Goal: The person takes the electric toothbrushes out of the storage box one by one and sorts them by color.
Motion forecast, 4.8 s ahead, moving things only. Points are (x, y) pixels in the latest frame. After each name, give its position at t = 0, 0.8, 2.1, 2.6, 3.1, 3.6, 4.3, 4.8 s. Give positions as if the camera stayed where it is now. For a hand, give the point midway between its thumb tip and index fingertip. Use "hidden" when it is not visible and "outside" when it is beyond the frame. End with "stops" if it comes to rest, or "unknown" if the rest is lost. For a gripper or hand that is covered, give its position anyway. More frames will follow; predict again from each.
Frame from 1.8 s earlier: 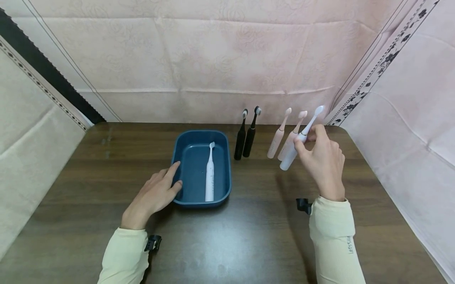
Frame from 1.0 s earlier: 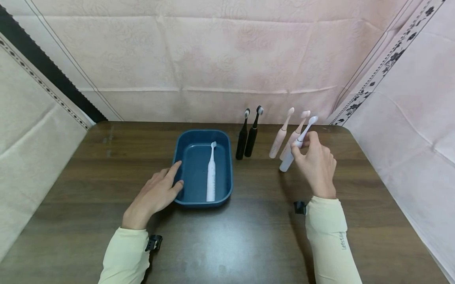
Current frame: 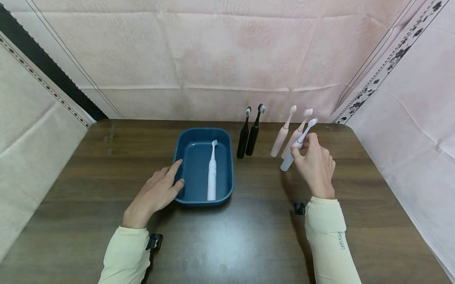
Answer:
right hand: (296, 143) (295, 145) (301, 152) (295, 152) (267, 144) (233, 133) (202, 134) (200, 135)

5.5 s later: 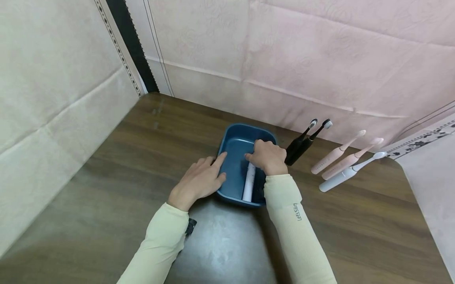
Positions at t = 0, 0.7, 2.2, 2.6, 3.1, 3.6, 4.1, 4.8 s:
white electric toothbrush: (251, 172) (250, 172) (253, 170) (252, 168) (250, 163) (253, 150) (264, 146) (271, 144)
right hand: (249, 157) (250, 158) (251, 162) (251, 159) (250, 157) (254, 141) (266, 134) (274, 134)

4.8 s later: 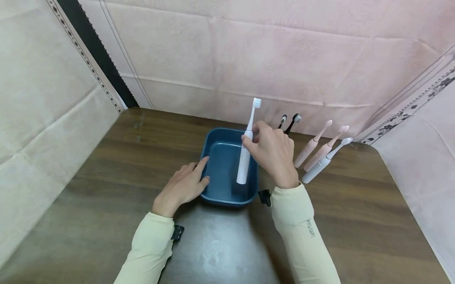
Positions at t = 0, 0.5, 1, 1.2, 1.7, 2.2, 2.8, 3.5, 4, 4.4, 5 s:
white electric toothbrush: (247, 144) (267, 145) (312, 150) (327, 152) (343, 155) (352, 161) (347, 164) (337, 165) stops
right hand: (248, 133) (267, 136) (313, 143) (330, 145) (348, 147) (356, 154) (350, 159) (339, 160) stops

